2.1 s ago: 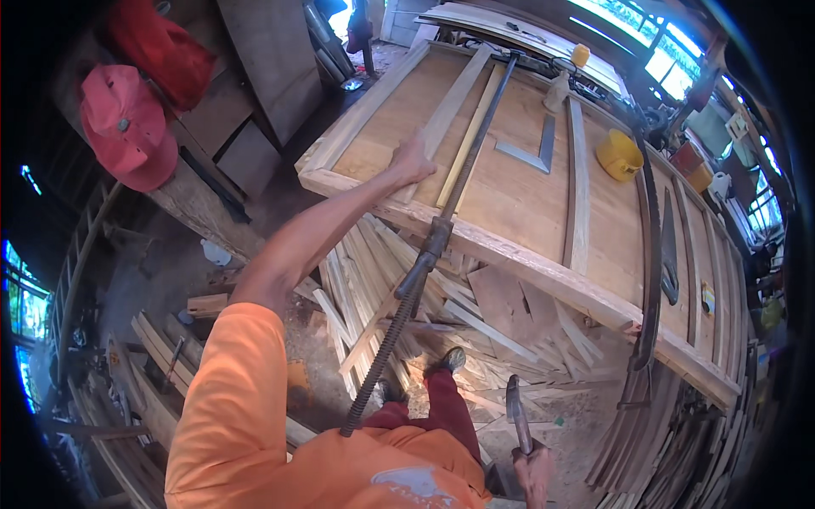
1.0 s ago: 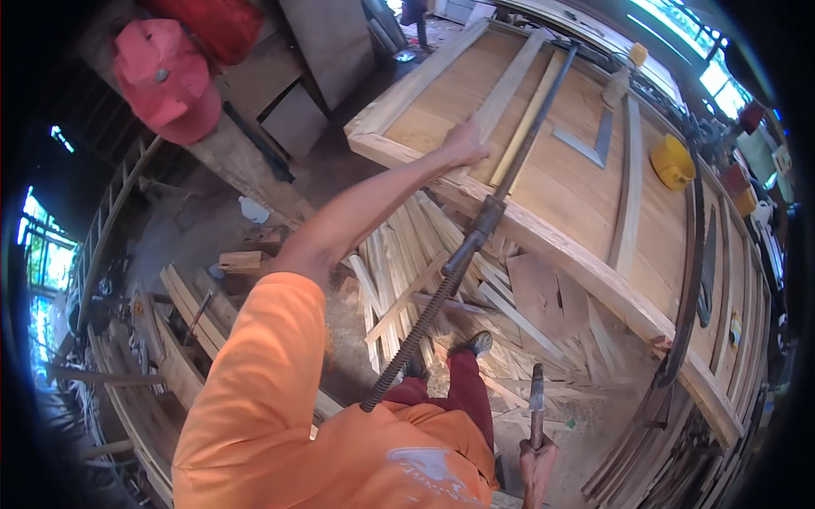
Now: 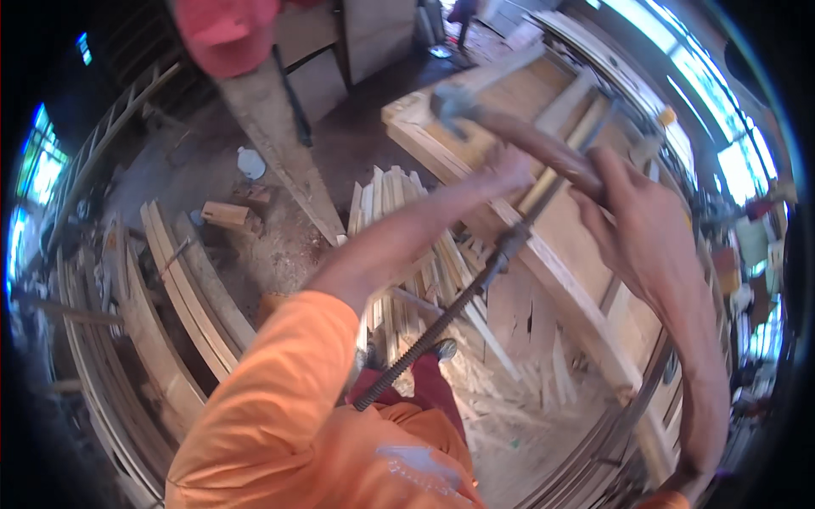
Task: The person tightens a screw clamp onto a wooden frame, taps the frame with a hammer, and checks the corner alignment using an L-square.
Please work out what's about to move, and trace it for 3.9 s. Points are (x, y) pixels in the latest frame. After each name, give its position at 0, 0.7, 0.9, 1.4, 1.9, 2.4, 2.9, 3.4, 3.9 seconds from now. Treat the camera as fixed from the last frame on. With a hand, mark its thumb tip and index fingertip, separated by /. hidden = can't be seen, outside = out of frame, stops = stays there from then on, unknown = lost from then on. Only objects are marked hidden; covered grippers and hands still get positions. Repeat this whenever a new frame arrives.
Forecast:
claw hammer with wooden handle: (541, 146) (451, 170) (457, 156) (628, 149) (607, 163) (524, 150) (553, 154) (591, 183) (599, 190)
long wooden slat: (554, 117) (553, 123) (550, 125) (544, 131) (545, 138) (564, 109) (560, 118) (547, 115) (537, 113)
left hand: (532, 176)/(533, 137) (545, 190)/(539, 159) (536, 184)/(531, 156) (526, 173)/(511, 144) (534, 178)/(514, 163) (538, 176)/(534, 151) (533, 172)/(531, 148) (511, 155)/(505, 145) (505, 151)/(507, 142)
right hand: (588, 184)/(608, 169) (416, 176)/(416, 160) (449, 150)/(447, 141) (636, 184)/(658, 189) (621, 192)/(646, 181) (514, 157)/(537, 141) (546, 163)/(571, 156) (582, 191)/(604, 185) (591, 202)/(615, 194)

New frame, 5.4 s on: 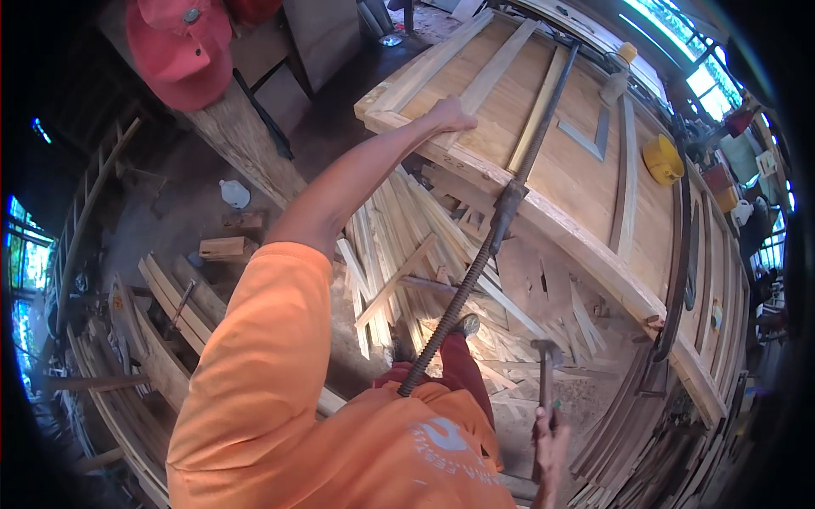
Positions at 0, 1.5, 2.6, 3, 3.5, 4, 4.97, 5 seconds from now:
claw hammer with wooden handle: (545, 397) (677, 453) (709, 301) (710, 297) (708, 302) (715, 310) stops
long wooden slat: (485, 80) (500, 72) (494, 68) (481, 70) (484, 70) (509, 37) (660, 191) (662, 198)
left hand: (472, 121)/(453, 107) (470, 115)/(455, 103) (451, 124)/(429, 110) (441, 125)/(422, 110) (446, 127)/(425, 108) (499, 76)/(478, 61) (649, 241)/(632, 235) (650, 247)/(634, 239)
right hand: (543, 405)/(539, 423) (666, 446)/(664, 445) (692, 314)/(699, 306) (693, 310)/(700, 302) (700, 315)/(704, 320) (722, 327)/(725, 326) (735, 312)/(734, 299) (736, 319)/(735, 305)

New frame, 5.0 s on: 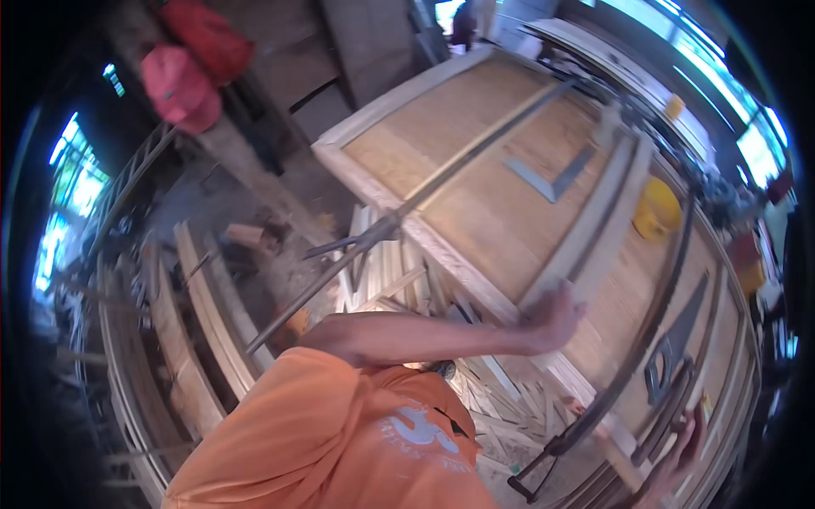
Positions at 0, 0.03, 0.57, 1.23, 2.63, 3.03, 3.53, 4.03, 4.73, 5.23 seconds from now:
long wooden slat: (609, 235) (613, 245) (598, 243) (607, 239) (608, 250) (610, 256) (609, 251) (620, 235) (595, 199) (641, 224)
yellow plastic nail tub: (656, 210) (656, 210) (656, 210) (656, 210) (656, 210) (656, 210) (656, 210) (656, 210) (650, 204) (724, 315)
left hand: (582, 297)/(563, 288) (584, 306)/(566, 294) (578, 285)/(563, 281) (575, 299)/(559, 288) (585, 305)/(596, 260) (589, 311)/(598, 264) (585, 305)/(593, 259) (599, 290)/(608, 243) (543, 306)/(555, 244) (602, 321)/(613, 268)
right hand: (694, 414)/(701, 396) (693, 425)/(700, 405) (680, 401)/(687, 381) (675, 430)/(679, 414) (673, 380)/(672, 365) (677, 422)/(678, 405) (674, 442)/(676, 426) (668, 460)/(671, 446) (645, 208)/(648, 208) (720, 348)/(723, 341)

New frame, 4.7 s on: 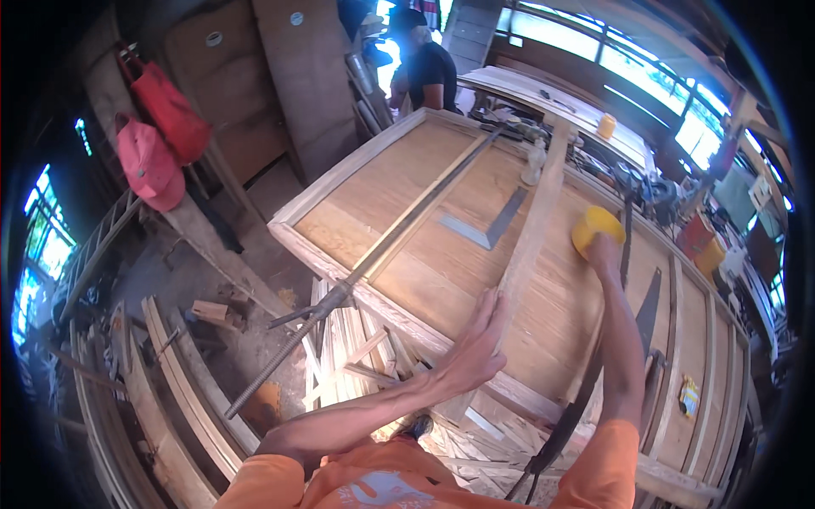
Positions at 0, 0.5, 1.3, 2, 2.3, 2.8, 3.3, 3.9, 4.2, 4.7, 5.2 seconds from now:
long wooden slat: (531, 242) (579, 254) (599, 280) (596, 297) (596, 305) (600, 307) (600, 307) (600, 310) (601, 309) (592, 321) (593, 321)
yellow plastic nail tub: (597, 234) (688, 311) (680, 416) (677, 427) (678, 440) (668, 468) (670, 460) (682, 383) (671, 361) (619, 281) (594, 249)
left hand: (497, 345)/(499, 289) (560, 350)/(561, 300) (574, 355)/(578, 310) (581, 355)/(583, 311) (583, 359)/(584, 316) (580, 361)/(585, 320) stops
right hand: (592, 239)/(596, 238) (691, 342)/(693, 334) (673, 436)/(672, 436) (663, 452)/(663, 449) (663, 465)/(663, 465) (654, 490)/(658, 484) (654, 484)/(656, 480) (670, 409)/(675, 401) (662, 386)/(667, 377) (612, 300)/(617, 287) (589, 265)/(591, 254)

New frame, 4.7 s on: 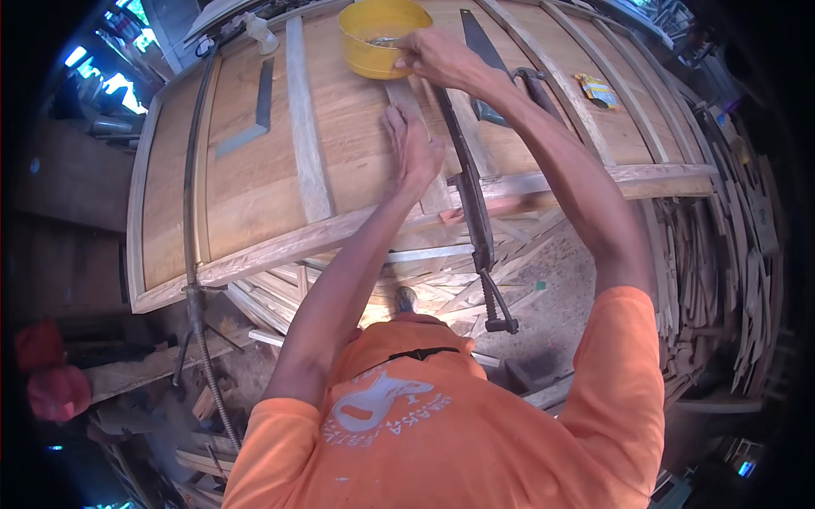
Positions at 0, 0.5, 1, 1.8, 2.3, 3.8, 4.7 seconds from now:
long wooden slat: (401, 92) (402, 93) (396, 89) (391, 82) (397, 82) (374, 89) (374, 89)
yellow plastic nail tub: (385, 37) (348, 39) (326, 48) (635, 136) (614, 129) stops
left hand: (431, 136)/(399, 100) (433, 137)/(401, 100) (433, 140)/(395, 102) (436, 139)/(399, 106) (453, 134)/(386, 109) (130, 332)/(131, 354) (123, 311)/(127, 330)
right hand: (400, 58)/(396, 45) (359, 55)/(353, 46) (335, 60)/(331, 60) (633, 133)/(640, 138) (610, 101)/(623, 86) (346, 363)/(342, 328) (345, 340)/(352, 304)

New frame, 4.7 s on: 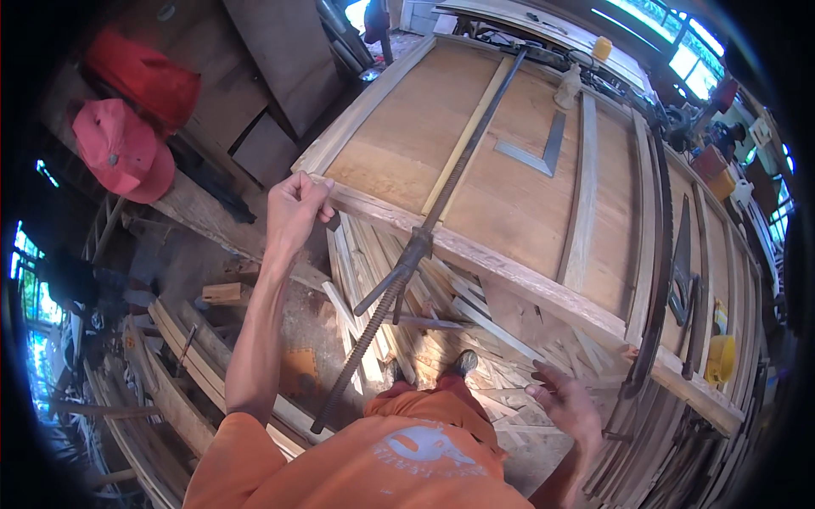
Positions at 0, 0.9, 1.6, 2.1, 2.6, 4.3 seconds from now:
metal L-square: (545, 159) (545, 159) (545, 159) (540, 146) (443, 79) (335, 179)
left hand: (332, 177)/(316, 196) (377, 158)/(360, 172) (374, 152)/(361, 165) (192, 318)/(186, 315) (355, 133)/(360, 131) (320, 145)/(308, 125)
right hand: (531, 387)/(541, 362) (714, 396)/(708, 384) (564, 193)/(566, 174) (525, 148)/(538, 141) (409, 35)/(420, 72) (468, 161)/(462, 165)

